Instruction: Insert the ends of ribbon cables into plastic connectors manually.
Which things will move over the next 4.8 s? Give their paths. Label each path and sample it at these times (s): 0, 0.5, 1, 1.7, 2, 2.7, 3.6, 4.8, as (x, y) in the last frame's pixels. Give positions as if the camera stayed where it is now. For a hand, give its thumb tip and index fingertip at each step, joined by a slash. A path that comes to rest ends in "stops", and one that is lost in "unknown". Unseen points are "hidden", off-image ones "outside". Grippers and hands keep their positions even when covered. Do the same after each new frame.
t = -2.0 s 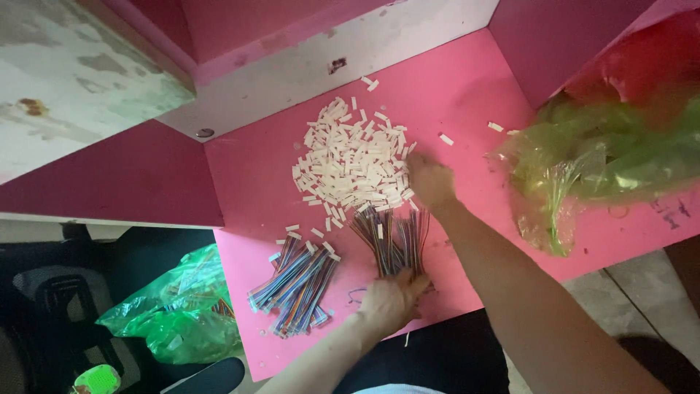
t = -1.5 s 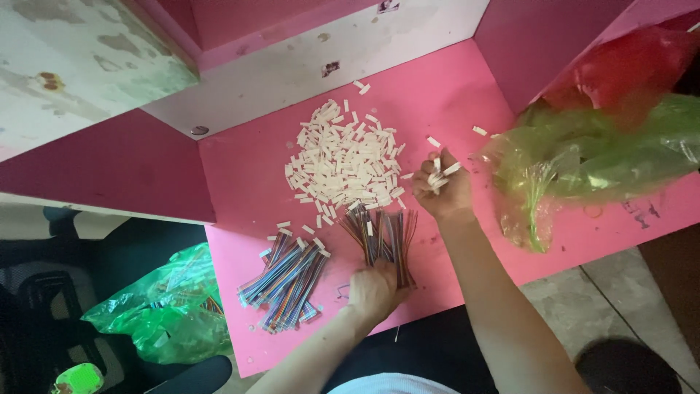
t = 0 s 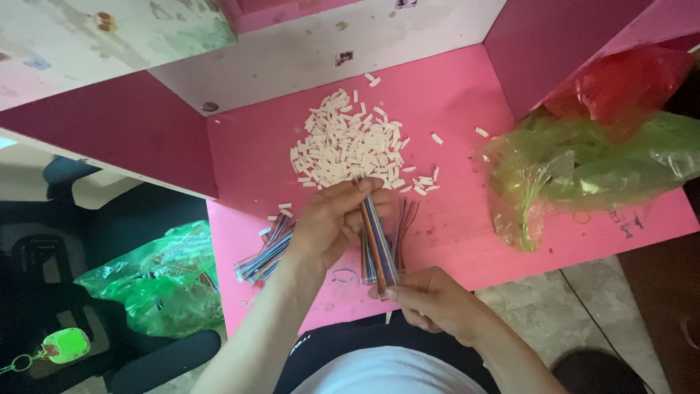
handful of white plastic connectors: hidden hidden hidden (430, 264) (430, 269) (436, 283) (448, 287) (430, 271)
multicolored ribbon cable: (375, 235) (373, 297) (358, 289) (354, 286) (355, 303) (349, 299) (341, 293) (344, 292)
white plastic connector: hidden hidden hidden (393, 237) (402, 269) (404, 269) (403, 273) (396, 269)
left hand: (361, 188)/(379, 187) (403, 253)/(411, 256) (392, 250)/(402, 259) (385, 244)/(395, 251) (390, 274)/(400, 279) (393, 272)/(403, 281) (390, 282)/(389, 291) (392, 277)/(388, 287)
right hand: (391, 289)/(374, 298) (417, 226)/(411, 250) (410, 229)/(402, 247) (431, 234)/(397, 230) (420, 247)/(409, 245) (414, 259)/(398, 263) (415, 270)/(407, 270) (401, 277)/(397, 270)

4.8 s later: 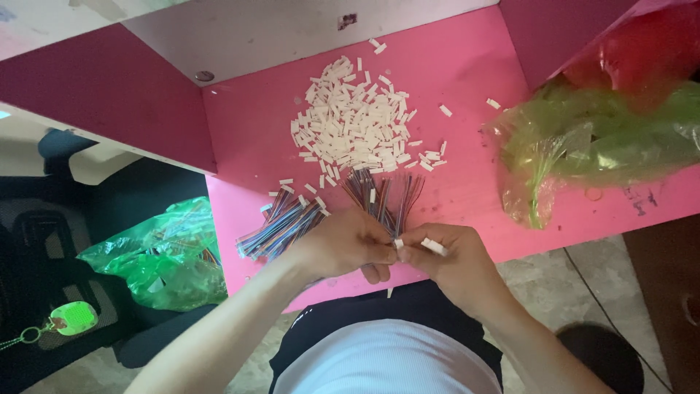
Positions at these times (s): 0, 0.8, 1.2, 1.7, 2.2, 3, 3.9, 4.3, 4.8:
handful of white plastic connectors: (434, 246) (439, 234) (430, 236) hidden hidden (417, 256) hidden hidden (437, 245)
multicolored ribbon cable: (345, 266) (378, 239) (375, 239) (290, 238) hidden hidden hidden hidden hidden
multicolored ribbon cable: (408, 204) (408, 204) (408, 204) (409, 207) (389, 200) (377, 205) (373, 273) (372, 268) (369, 265)
white plastic connector: (399, 244) (404, 234) (396, 234) (311, 191) hidden hidden hidden hidden hidden
left hand: (394, 251)/(390, 261) (394, 240)/(388, 258) (384, 245)/(382, 244) (336, 214)/(329, 203) (390, 209)/(408, 211) (387, 207)/(395, 211) (407, 231)/(410, 238) (407, 228)/(411, 237) (401, 224)/(410, 234)
right hand: (404, 252)/(400, 244) (413, 240)/(406, 233) (403, 241)/(397, 235) (399, 236)/(414, 232) (411, 227)/(413, 246) (391, 265)/(385, 261) (428, 200)/(432, 232) (427, 203)/(425, 238) (430, 197)/(397, 206)

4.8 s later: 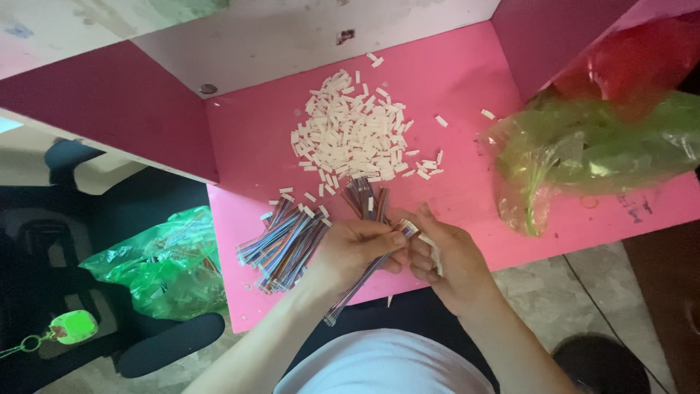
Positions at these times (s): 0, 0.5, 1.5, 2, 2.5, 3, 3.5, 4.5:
handful of white plastic connectors: (434, 255) (442, 262) (459, 277) (465, 280) (466, 284) (466, 284) (465, 283) (455, 255)
multicolored ribbon cable: (364, 276) (360, 283) (347, 281) stops
white plastic connector: (409, 227) (407, 234) (414, 260) (415, 262) (416, 270) (414, 258) stops
left hand: (399, 235)/(407, 245) (396, 239)/(407, 249) (399, 270)/(395, 282) (399, 271)/(395, 282) (397, 275)/(397, 285) (401, 269)/(398, 278) stops
right hand: (427, 208)/(394, 217) (422, 247)/(402, 227) (427, 255)/(417, 253) (429, 259)/(415, 254) (430, 269)/(416, 262) (428, 255)/(416, 252) (428, 257)/(416, 252) (429, 262)/(418, 252)

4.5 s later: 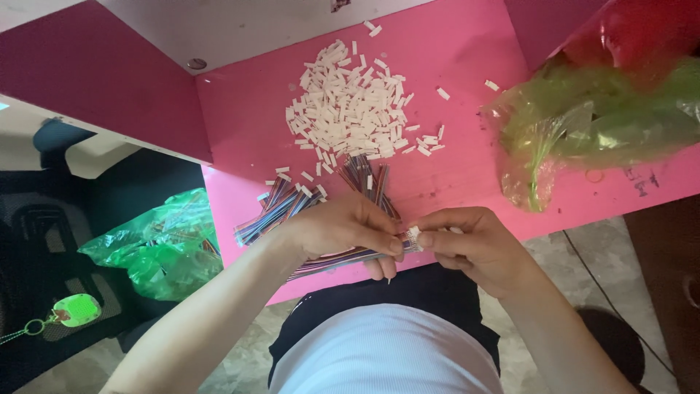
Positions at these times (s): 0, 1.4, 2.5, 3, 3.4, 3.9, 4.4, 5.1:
handful of white plastic connectors: (455, 231) (449, 231) (437, 222) hidden hidden hidden hidden hidden
multicolored ribbon cable: (345, 257) (353, 256) (387, 208) (274, 203) (260, 191) stops
multicolored ribbon cable: hidden hidden hidden (374, 199) (369, 200) (398, 174) (379, 211) (378, 244)
white plastic connector: (415, 236) (411, 231) (402, 216) (339, 189) (288, 167) stops
left hand: (401, 248)/(398, 258) (405, 239)/(397, 249) (391, 228)/(386, 229) (304, 184)/(295, 176) (373, 220)/(364, 227) (388, 218)/(399, 221) (374, 155)/(388, 158) (408, 209)/(419, 215)
right hand: (428, 238)/(417, 228) (420, 240)/(415, 235) (410, 223)/(407, 218) (387, 236)/(393, 237) (378, 235)/(380, 238) (396, 229)/(395, 240) (388, 263)/(391, 273) (426, 185)/(417, 213)

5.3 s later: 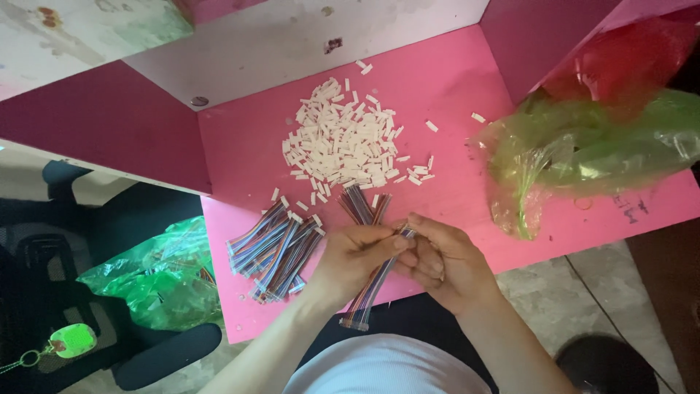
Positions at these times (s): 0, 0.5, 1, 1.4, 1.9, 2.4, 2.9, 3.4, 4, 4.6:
handful of white plastic connectors: hidden hidden (434, 260) (433, 261) (436, 283) (446, 283) (451, 284) (452, 284) (454, 274) (455, 265)
multicolored ribbon cable: (374, 279) (367, 280) (361, 276) (357, 292) (355, 293) (345, 289) (344, 289) stops
white plastic connector: hidden (400, 231) (394, 230) (408, 257) (411, 266) (411, 271) stops
left hand: (402, 241)/(413, 244) (396, 239)/(405, 246) (388, 240)/(397, 244) (401, 266)/(410, 272) (402, 275)/(408, 281) (397, 280)/(397, 289) stops
right hand: (423, 216)/(425, 252) (418, 220)/(403, 244) (430, 242)/(412, 231) (419, 266)/(406, 255) (420, 261)/(404, 263) (427, 264)/(413, 265) (430, 265)/(416, 260) (432, 265)/(415, 263) (426, 266)/(413, 262) (426, 269)/(416, 264)

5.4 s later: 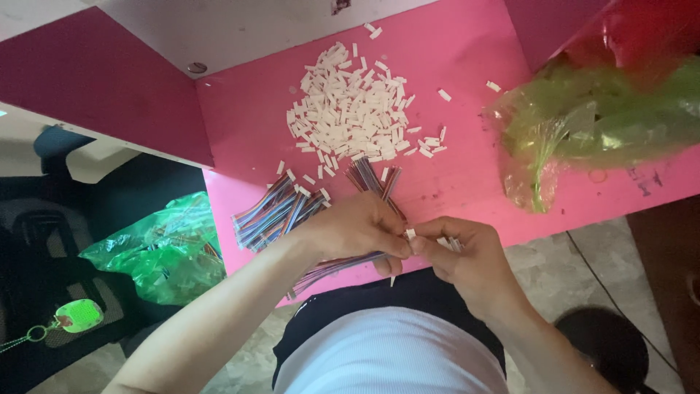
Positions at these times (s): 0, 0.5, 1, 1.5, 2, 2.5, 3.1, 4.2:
handful of white plastic connectors: (450, 243) (444, 236) (445, 229) hidden hidden hidden hidden hidden
multicolored ribbon cable: (346, 263) (348, 260) (385, 226) (275, 218) (280, 220) stops
multicolored ribbon cable: (389, 184) (389, 184) (389, 184) (389, 184) (395, 187) (391, 163) (401, 196) hidden
white plastic connector: (410, 234) (406, 234) (412, 219) (308, 184) (299, 177) stops
left hand: (407, 246)/(399, 257) (403, 244)/(395, 259) (399, 235)/(391, 248) (313, 198)/(313, 193) (386, 230)/(380, 234) (387, 198)/(397, 202) (409, 219)/(417, 215) (411, 217)/(419, 220)
right hand: (418, 244)/(412, 240) (413, 241)/(407, 237) (418, 228)/(412, 223) (451, 209)/(439, 221) (399, 236)/(403, 250) (395, 244)/(388, 249) (431, 187)/(437, 219) (434, 184)/(434, 232)

